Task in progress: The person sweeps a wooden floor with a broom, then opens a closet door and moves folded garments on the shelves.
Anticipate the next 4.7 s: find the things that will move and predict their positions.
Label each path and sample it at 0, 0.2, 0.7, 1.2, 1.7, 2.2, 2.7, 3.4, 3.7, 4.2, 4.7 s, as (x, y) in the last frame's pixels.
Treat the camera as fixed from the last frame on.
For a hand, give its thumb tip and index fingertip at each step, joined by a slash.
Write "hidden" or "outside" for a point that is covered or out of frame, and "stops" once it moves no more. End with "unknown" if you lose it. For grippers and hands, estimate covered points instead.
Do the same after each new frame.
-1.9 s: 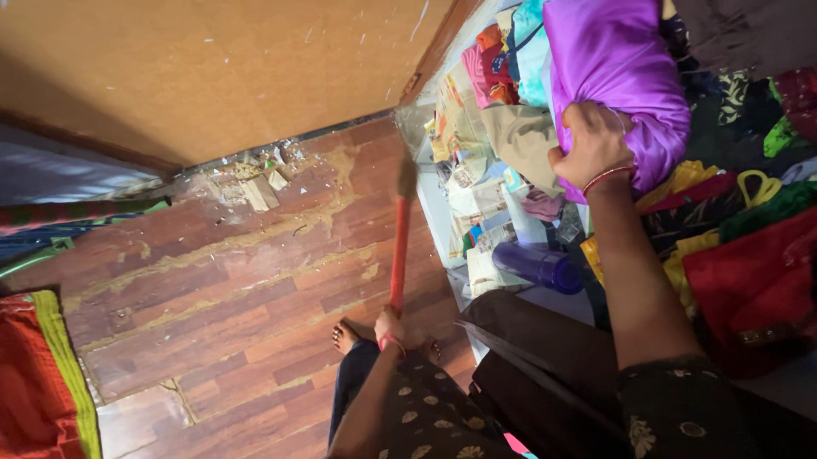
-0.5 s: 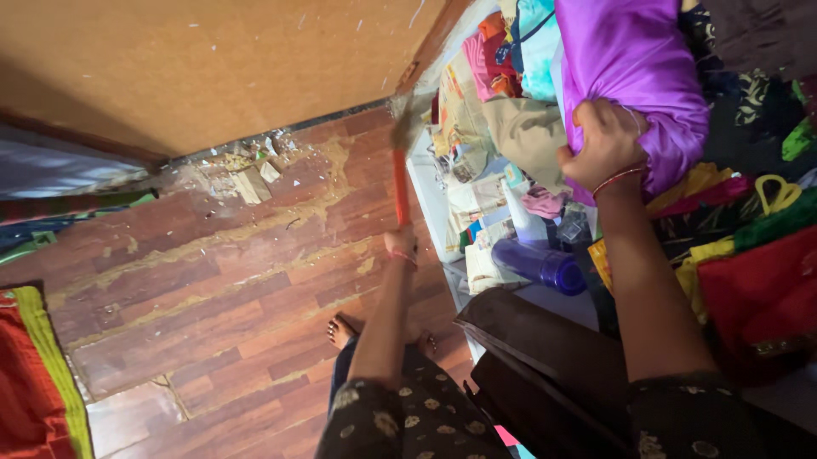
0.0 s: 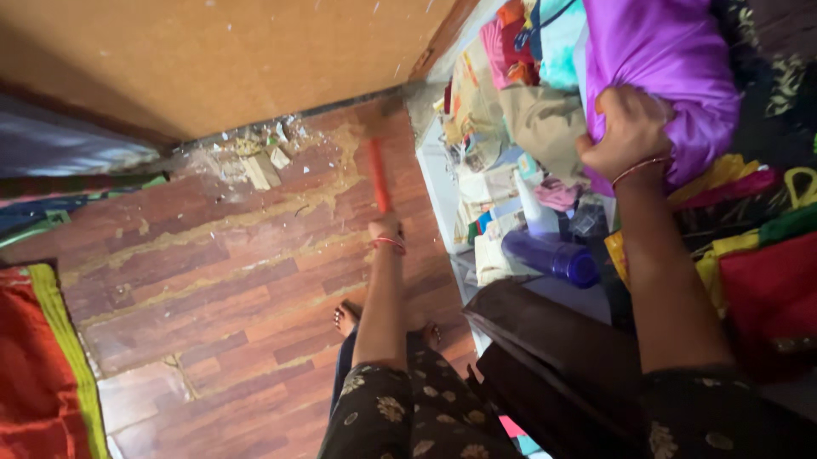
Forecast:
grass broom with red handle: (378, 159) (320, 184) (358, 230) (416, 285) (348, 257) (376, 296) (399, 327) (297, 292) (291, 352) (247, 292) (215, 327)
left hand: (394, 214)/(394, 224) (370, 251)/(367, 259) (366, 300)/(357, 304) (392, 367)/(382, 366) (362, 353)/(351, 353) (376, 353)/(365, 353) (389, 378)/(372, 375) (290, 387)/(282, 383) (253, 414)/(247, 411) (242, 385)/(239, 383) (230, 401)/(224, 404)
right hand: (586, 132)/(602, 118) (585, 136)/(601, 120) (589, 135)/(605, 123) (594, 138)/(605, 123) (594, 141)/(604, 122) (603, 138)/(621, 108) (544, 212)/(555, 190) (469, 285)/(473, 263) (424, 324)/(420, 301) (420, 322)/(418, 297) (412, 319)/(409, 294)

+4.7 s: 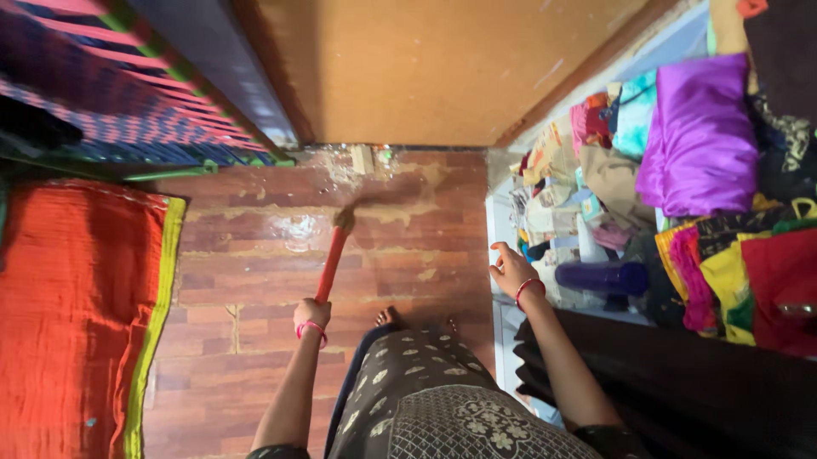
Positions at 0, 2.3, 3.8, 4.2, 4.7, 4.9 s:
grass broom with red handle: (338, 242) (168, 372) (110, 295) (212, 282) (285, 216) (283, 147)
yellow and brown wooden door: (415, 70) (407, 121) (403, 259) (417, 251) stops
left hand: (329, 300)/(321, 304) (165, 446)/(167, 458) (28, 358)/(27, 349) (136, 310)/(141, 305) (242, 229)/(241, 225) (237, 179)/(236, 175)
right hand: (492, 268)/(494, 248) (220, 94)/(276, 71) (369, 323)/(405, 308) (294, 323)/(332, 318) (207, 365)/(240, 370) (190, 340)/(221, 346)

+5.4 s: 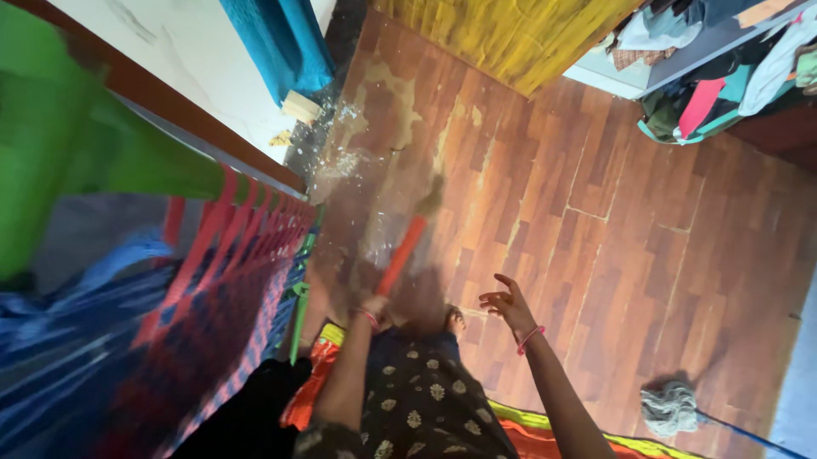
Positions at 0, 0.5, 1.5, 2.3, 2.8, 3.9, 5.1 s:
grass broom with red handle: (414, 232) (367, 209) (372, 296) (350, 192) (348, 196) (433, 208) (431, 281)
left hand: (381, 285)/(373, 282) (374, 296)/(361, 285) (407, 336)/(409, 346) (389, 259)/(384, 262) (402, 264)/(395, 266) (409, 258)/(401, 261) (395, 355)/(386, 359)
right hand: (489, 296)/(495, 275) (522, 305)/(523, 287) (507, 309)/(502, 292) (496, 324)/(493, 305) (486, 322)/(483, 303) (493, 308)/(491, 292) (480, 317)/(477, 304)

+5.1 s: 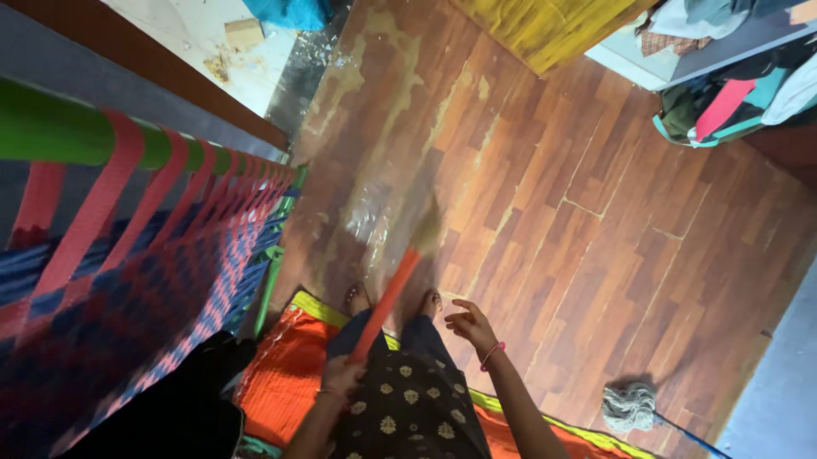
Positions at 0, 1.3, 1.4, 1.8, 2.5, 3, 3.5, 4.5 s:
grass broom with red handle: (406, 268) (467, 133) (482, 148) (339, 113) (359, 80) (317, 47) (331, 108) (334, 168)
left hand: (357, 343)/(348, 346) (428, 250)/(409, 236) (390, 230)/(368, 211) (276, 173)/(274, 169) (275, 176)/(274, 174) (269, 162)/(268, 160) (263, 162)/(263, 161) (252, 171)/(257, 166)
right hand: (452, 314)/(452, 299) (441, 226)/(446, 221) (439, 213)/(445, 211) (364, 192)/(366, 183) (390, 161)/(397, 147) (383, 116)/(389, 106) (357, 185)/(357, 173) (405, 212)/(411, 187)

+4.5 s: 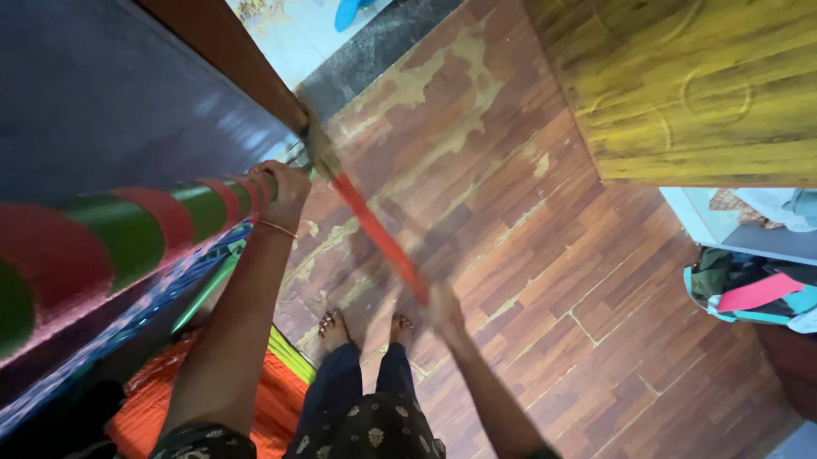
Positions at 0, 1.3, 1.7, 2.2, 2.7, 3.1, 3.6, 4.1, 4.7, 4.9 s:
grass broom with red handle: (355, 204) (356, 199) (460, 117) (325, 127) (470, 78) (497, 51) (513, 83) (418, 124) (379, 111) (307, 87)
left hand: (252, 178)/(261, 172) (270, 175)/(269, 172) (264, 185)/(270, 178) (272, 175)/(273, 174) (261, 181)/(262, 177) (260, 187)/(261, 184) (260, 186)/(261, 185) (267, 181)/(267, 181) (269, 174)/(267, 175) (275, 174)/(270, 175)
right hand: (417, 295)/(436, 267) (437, 299)/(435, 274) (480, 257)/(496, 232) (360, 242)/(364, 229) (456, 179)/(459, 183) (459, 141)/(468, 128) (451, 187)/(466, 169) (388, 245)/(402, 227) (364, 228)/(370, 205) (349, 201)/(352, 179)

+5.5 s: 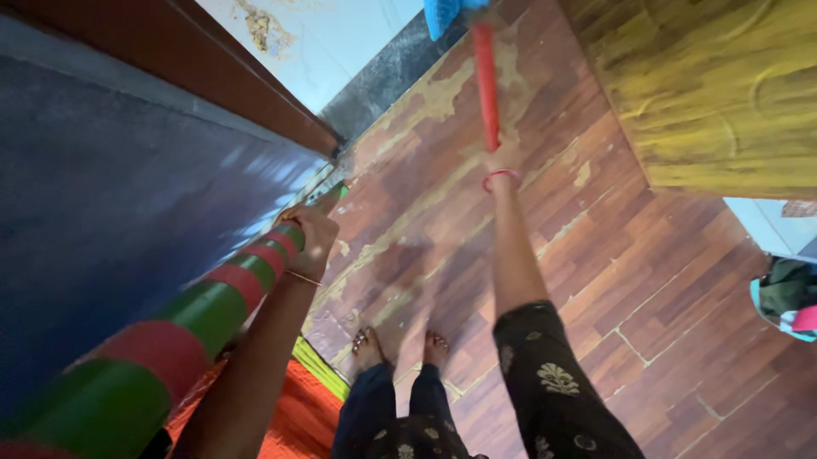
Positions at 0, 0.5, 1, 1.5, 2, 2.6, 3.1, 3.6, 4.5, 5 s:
grass broom with red handle: (484, 54) (426, 67) (334, 124) (402, 208) (354, 65) outside stops
yellow and brown wooden door: (712, 96) (712, 96) (712, 96) (712, 96) (712, 96) (712, 96) (712, 96) hidden outside outside
left hand: (295, 220)/(293, 220) (293, 221)/(293, 219) (294, 219)/(295, 215) (294, 216)/(297, 208) (306, 217)/(309, 198) (412, 342)/(408, 317) outside outside unknown
right hand: (496, 153)/(506, 137) (451, 147)/(460, 133) (374, 227)/(377, 207) (407, 318)/(417, 291) (411, 223)/(415, 192) (498, 458)/(501, 418) outside outside outside outside

